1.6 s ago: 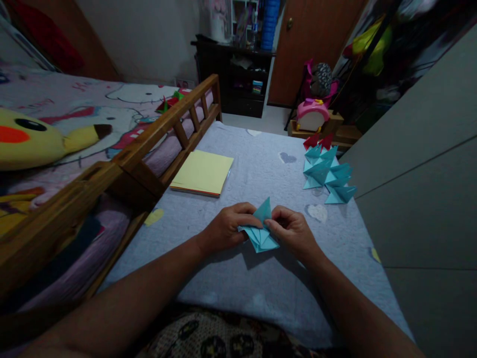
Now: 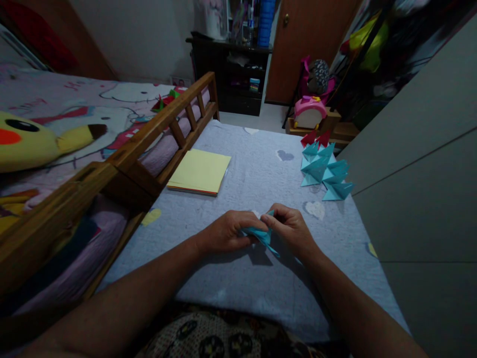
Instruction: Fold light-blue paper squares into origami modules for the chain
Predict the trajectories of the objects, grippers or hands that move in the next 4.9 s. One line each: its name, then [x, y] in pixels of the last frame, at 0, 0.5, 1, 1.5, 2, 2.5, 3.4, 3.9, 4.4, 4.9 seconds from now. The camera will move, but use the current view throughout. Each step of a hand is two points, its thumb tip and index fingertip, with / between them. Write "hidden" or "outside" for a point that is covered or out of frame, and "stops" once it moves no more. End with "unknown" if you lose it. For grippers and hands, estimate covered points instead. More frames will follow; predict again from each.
light-blue folded origami paper: [262, 236] [263, 231] [263, 230] [256, 215] [258, 210] [259, 220] [256, 209] [253, 206] stops
left hand: [255, 239]/[266, 239] [256, 239]/[262, 243] [256, 238]/[260, 242] [254, 225]/[254, 197] [260, 221]/[259, 220] [260, 229]/[258, 230] [259, 219]/[249, 217] [256, 212]/[253, 210] [257, 215]/[251, 210] [256, 215]/[242, 183]
right hand: [262, 217]/[271, 227] [267, 212]/[272, 227] [270, 211]/[274, 228] [259, 223]/[260, 224] [261, 220]/[257, 221] [267, 215]/[271, 225] [263, 216]/[263, 219] [267, 216]/[269, 197] [268, 217]/[267, 194] [269, 218]/[263, 208]

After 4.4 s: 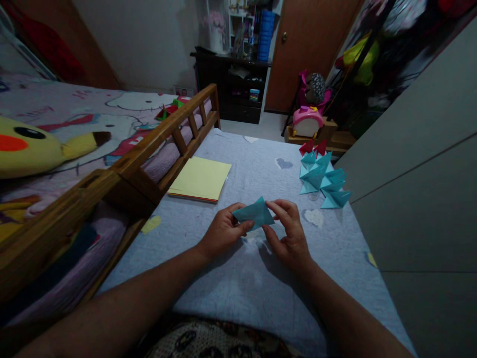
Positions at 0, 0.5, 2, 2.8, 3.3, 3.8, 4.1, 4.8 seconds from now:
light-blue folded origami paper: [254, 214] [252, 211] [254, 211] [252, 213] [247, 220] [247, 221] [247, 218] [248, 216]
left hand: [256, 223]/[251, 218] [255, 223]/[242, 191] [246, 221]/[254, 210] [249, 223]/[254, 212] [251, 227]/[251, 224] [249, 226]/[249, 222] [246, 224]/[246, 207] [252, 225]/[252, 202]
right hand: [267, 225]/[266, 203] [268, 226]/[262, 216] [272, 221]/[267, 215] [269, 225]/[266, 218] [265, 229]/[257, 221] [263, 229]/[254, 220] stops

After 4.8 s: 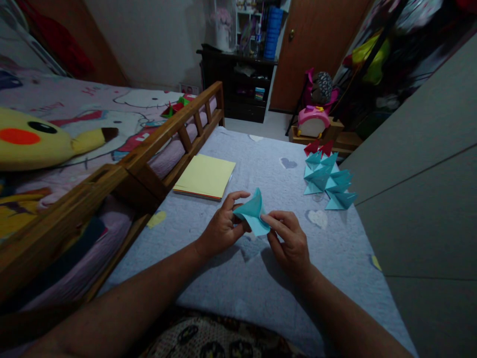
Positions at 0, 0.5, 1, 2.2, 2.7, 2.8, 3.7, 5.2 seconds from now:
left hand: [256, 223]/[256, 201] [258, 228]/[257, 199] [256, 230]/[262, 211] [258, 231]/[262, 212] [257, 227]/[262, 216] [257, 226]/[262, 217] [242, 198]/[259, 214] [254, 220]/[260, 200]
right hand: [270, 229]/[260, 216] [270, 233]/[257, 224] [271, 234]/[259, 219] [274, 227]/[273, 226] [272, 226]/[270, 224] [272, 225]/[270, 223] [269, 229]/[262, 226] [261, 223]/[269, 218]

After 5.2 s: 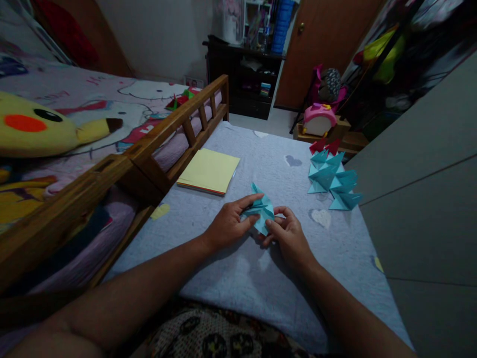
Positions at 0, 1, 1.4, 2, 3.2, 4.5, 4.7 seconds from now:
right hand: [265, 220]/[273, 215] [271, 213]/[258, 219] [271, 213]/[257, 223] [268, 216]/[257, 225] [264, 224]/[257, 230] [270, 219]/[260, 234] [266, 221]/[256, 230]

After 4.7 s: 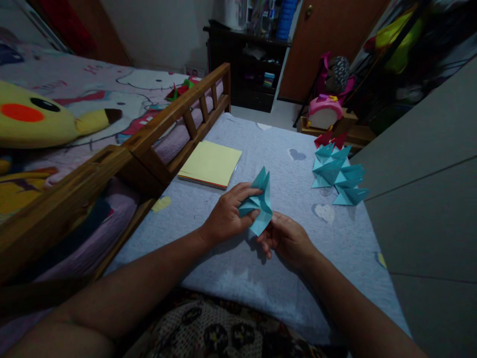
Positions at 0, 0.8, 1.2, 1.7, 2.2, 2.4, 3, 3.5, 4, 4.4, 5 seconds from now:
left hand: [258, 211]/[264, 195] [259, 215]/[266, 196] [260, 213]/[269, 200] [264, 209]/[260, 207] [263, 209]/[259, 205] [263, 209]/[260, 203] [263, 207]/[259, 200] [262, 206]/[259, 199] [264, 209]/[261, 203] [264, 207]/[261, 204] [268, 224]/[265, 192]
right hand: [269, 215]/[258, 224] [261, 220]/[256, 226] [262, 219]/[261, 228] [257, 225]/[255, 232] [255, 228]/[255, 233] [255, 229]/[255, 233] [255, 228]/[257, 237] [254, 231]/[258, 236] [260, 219]/[263, 232] [272, 220]/[269, 212] [273, 216]/[270, 215]

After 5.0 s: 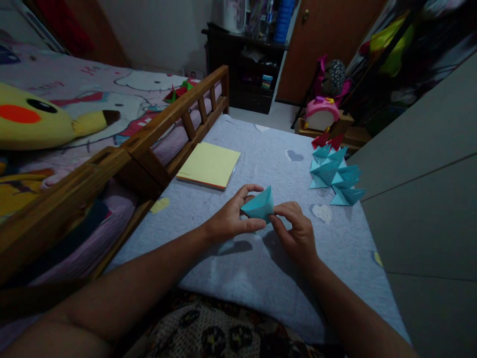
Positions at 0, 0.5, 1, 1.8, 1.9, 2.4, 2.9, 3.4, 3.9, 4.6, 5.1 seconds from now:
light-blue folded origami paper: [259, 206] [260, 209] [260, 208] [263, 215] [263, 215] [264, 218] [263, 216] [263, 205] [264, 209] [266, 217] [265, 217]
left hand: [266, 224]/[263, 192] [264, 218]/[264, 207] [270, 216]/[269, 214] [269, 223]/[264, 225] [269, 224]/[263, 227] [268, 227]/[262, 229] [270, 227]/[261, 227] [269, 214]/[268, 218] [271, 219]/[268, 225] [275, 231]/[271, 235] [274, 226]/[271, 231]
right hand: [272, 216]/[268, 216] [271, 215]/[273, 218] [272, 214]/[272, 219] [273, 212]/[275, 215] [274, 212]/[275, 214] [277, 211]/[278, 217] [284, 207]/[286, 206] [271, 213]/[274, 217] [277, 209]/[275, 214] [278, 211]/[278, 215] [285, 206]/[280, 222]

